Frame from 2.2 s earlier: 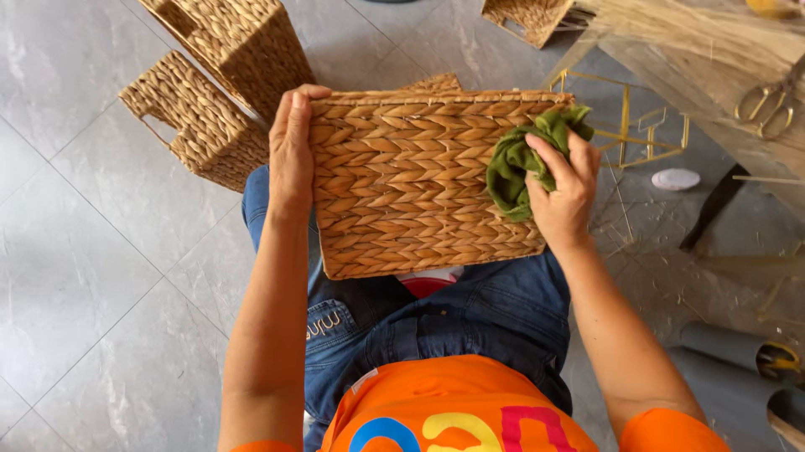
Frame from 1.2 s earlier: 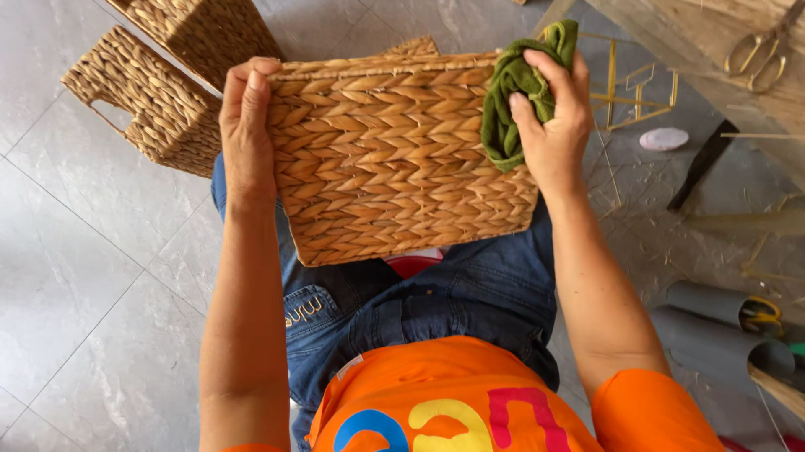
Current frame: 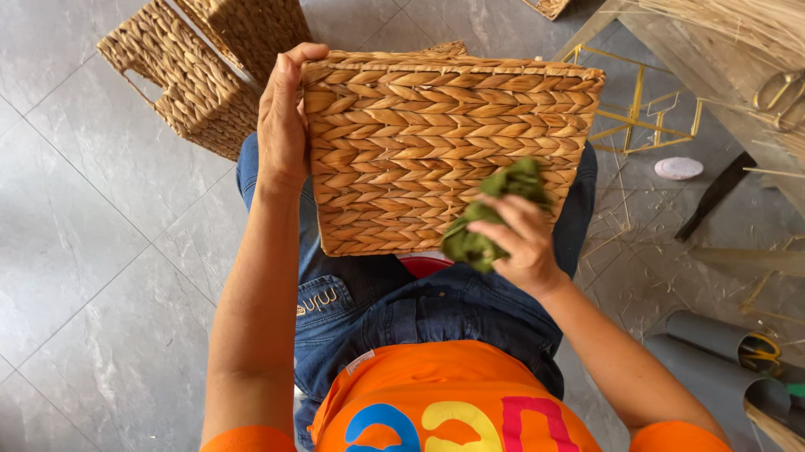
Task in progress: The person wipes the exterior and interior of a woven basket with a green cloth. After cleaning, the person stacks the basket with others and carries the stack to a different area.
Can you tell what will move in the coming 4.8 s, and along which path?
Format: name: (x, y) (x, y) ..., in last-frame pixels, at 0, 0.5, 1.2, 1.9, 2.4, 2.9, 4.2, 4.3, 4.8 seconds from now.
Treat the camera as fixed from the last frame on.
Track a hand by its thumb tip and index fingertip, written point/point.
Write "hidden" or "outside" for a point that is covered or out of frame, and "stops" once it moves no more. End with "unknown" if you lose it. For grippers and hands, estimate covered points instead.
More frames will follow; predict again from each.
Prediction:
rectangular woven basket: (443, 151) (456, 146) (445, 161) (441, 156) (438, 159) (440, 154) (472, 133) (483, 134) (471, 143)
green cloth: (496, 213) (338, 197) (463, 105) (360, 161) (526, 166) (415, 207) (661, 185) (666, 190) (624, 204)
left hand: (281, 63)/(321, 54) (239, 48)/(321, 45) (299, 69)/(326, 61) (288, 71)/(314, 64) (298, 72)/(319, 60) (295, 69)/(314, 60) (268, 40)/(327, 67) (249, 29)/(305, 78) (356, 161)/(341, 123)
right hand: (469, 238)/(467, 223) (314, 220)/(299, 203) (483, 104)/(480, 74) (343, 232)/(325, 208) (495, 194)/(495, 177) (405, 269)/(392, 251) (653, 165)/(664, 147) (665, 163)/(674, 143) (633, 176)/(628, 161)

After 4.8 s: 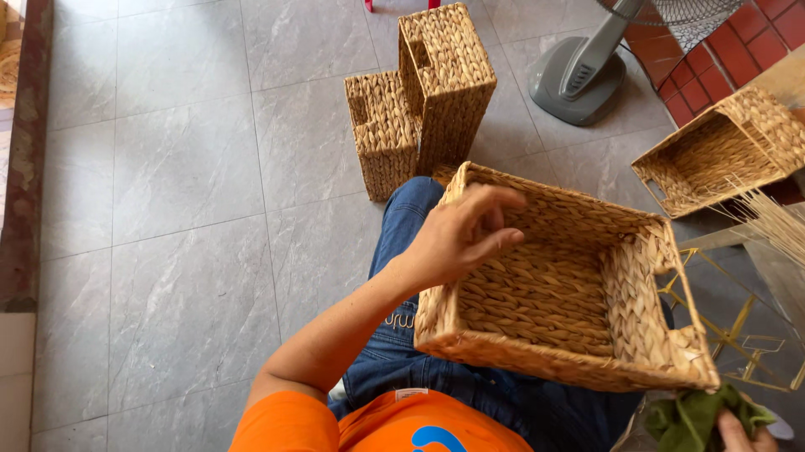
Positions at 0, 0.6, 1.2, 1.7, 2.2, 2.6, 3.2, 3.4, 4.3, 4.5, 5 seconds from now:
rectangular woven basket: (566, 282) (567, 280) (601, 280) (590, 271) (594, 270) (591, 275) (593, 277) (593, 276) (582, 274) (590, 275) (592, 274)
green cloth: (702, 421) (743, 410) (465, 304) (499, 296) (574, 317) (463, 292) (495, 303) (469, 298) (514, 304) (571, 316) (486, 292)
left hand: (509, 243)/(510, 213) (460, 207)/(489, 142) (470, 237)/(495, 185) (472, 237)/(487, 181) (468, 241)/(482, 185) (466, 240)/(482, 184) (468, 240)/(484, 185) (464, 238)/(482, 183) (459, 242)/(473, 187) (462, 244)/(475, 186) (454, 261)/(463, 206)
right hand: (722, 397)/(720, 380) (768, 375)/(789, 351) (487, 300)/(486, 277) (503, 301)/(507, 284) (574, 322)/(579, 307) (458, 298)/(461, 283) (496, 308)/(499, 291) (465, 296)/(466, 281) (523, 317)/(523, 299) (576, 323)/(580, 307) (487, 305)/(481, 284)

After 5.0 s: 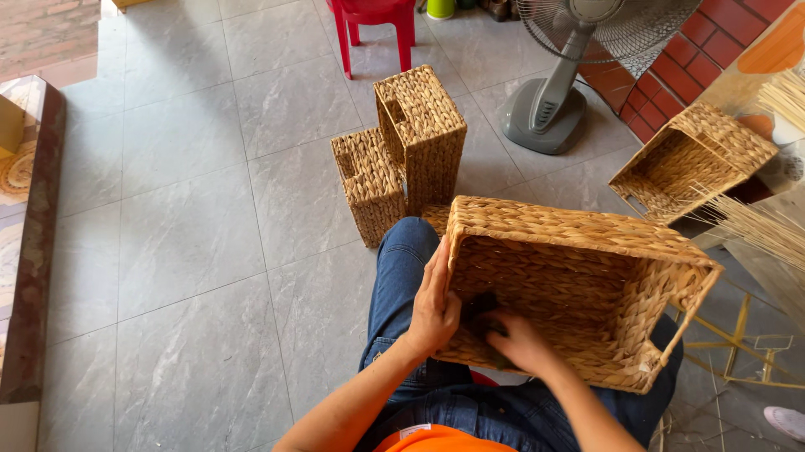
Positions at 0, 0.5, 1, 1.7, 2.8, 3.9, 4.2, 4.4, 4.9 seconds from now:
rectangular woven basket: (572, 291) (581, 273) (535, 268) (553, 266) stops
green cloth: (483, 324) (566, 346) (520, 335) (492, 326) (519, 329) (538, 328) (488, 330) (484, 331) (476, 336)
left hand: (444, 296)/(444, 242) (465, 252)/(500, 204) (488, 215)/(565, 168) (560, 175)/(638, 172) (467, 261)/(461, 194) (468, 256)/(461, 192) stops
right hand: (486, 336)/(477, 317) (576, 337)/(576, 320) (507, 352)/(508, 332) (464, 344)/(468, 323) (502, 344)/(502, 332) (532, 344)/(537, 332) (475, 340)/(477, 330) (482, 344)/(483, 325) (468, 349)/(474, 326)

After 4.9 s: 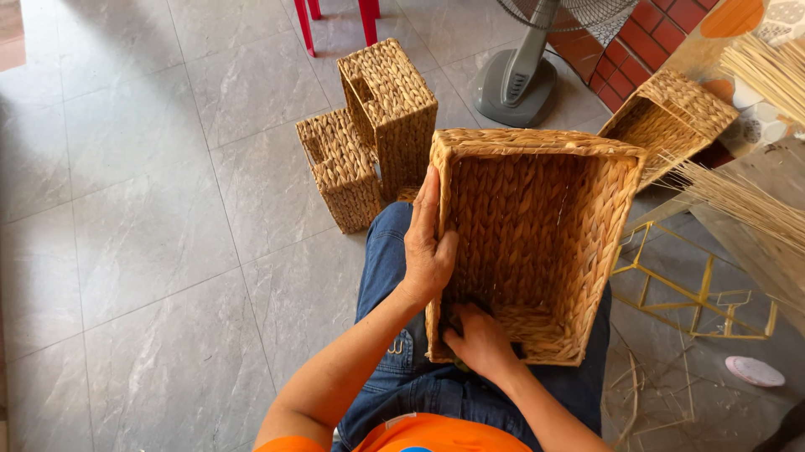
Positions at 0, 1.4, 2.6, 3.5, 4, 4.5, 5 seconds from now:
rectangular woven basket: (528, 245) (549, 235) (536, 272) stops
green cloth: (458, 316) (503, 285) (547, 306) (539, 305) (546, 308) (461, 302) (532, 305)
left hand: (444, 234)/(432, 170) (470, 203)/(562, 164) (465, 200)/(478, 188) (465, 209)/(479, 190) (459, 214)/(473, 192) (456, 211)/(470, 191) (463, 211)/(476, 190)
right hand: (450, 330)/(455, 307) (530, 280)/(534, 258) (521, 315)/(532, 300) (483, 312)/(492, 300) (533, 320)/(545, 312) (425, 325)/(432, 306) (498, 325)/(511, 317)

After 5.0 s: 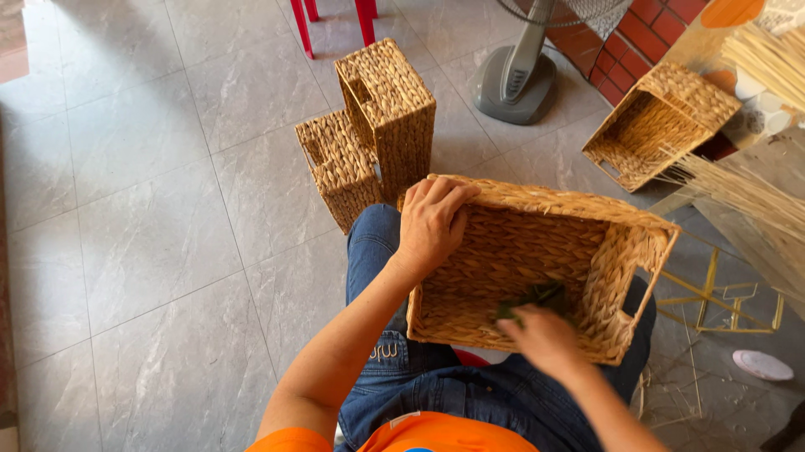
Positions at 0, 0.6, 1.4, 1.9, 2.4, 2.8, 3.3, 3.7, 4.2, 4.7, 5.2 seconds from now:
green cloth: (535, 301) (554, 300) (557, 298) (497, 297) (506, 299) (535, 303) (507, 247) (535, 239) (501, 241) (562, 238) (488, 244)
left hand: (462, 209)/(475, 189) (460, 210)/(472, 191) (462, 211)/(474, 191) (453, 212)/(468, 191) (449, 205)/(459, 172) (438, 209)/(443, 178) (437, 214)/(445, 172) (435, 212)/(447, 178) (434, 210)/(449, 178) (438, 211)/(452, 179) (431, 210)/(445, 179)
right hand: (501, 322)/(514, 313) (541, 322)/(557, 318) (524, 310)/(540, 315) (471, 313)/(487, 303) (450, 312)/(457, 305) (535, 324)/(550, 313) (461, 246)/(475, 219) (523, 271)/(528, 228) (442, 256)/(445, 216) (530, 261)/(555, 219) (461, 278)/(441, 267)

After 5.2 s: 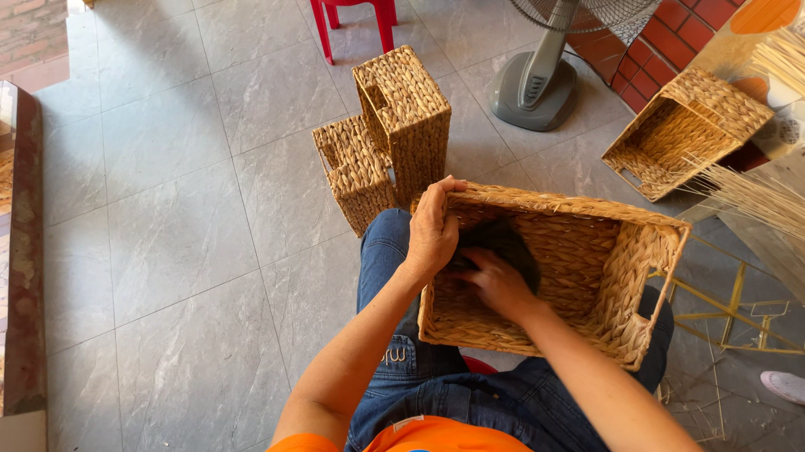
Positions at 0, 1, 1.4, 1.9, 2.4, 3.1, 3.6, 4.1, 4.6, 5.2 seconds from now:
rectangular woven basket: (550, 274) (551, 272) (553, 274) (550, 274) (547, 279) (539, 275) (542, 276) (543, 275) (545, 277) (533, 276)
green cloth: (501, 251) (487, 284) (549, 292) (503, 235) (558, 266) (555, 268) (480, 297) (517, 298) (529, 306) (489, 307)
right hand: (472, 284)/(452, 272) (487, 309)/(481, 290) (554, 291)/(555, 273) (483, 263)/(482, 228) (506, 262)/(534, 230) (525, 299)/(545, 261) (486, 310)/(492, 294) (487, 306)/(480, 291) (544, 318)/(534, 302) (498, 323)/(483, 305)

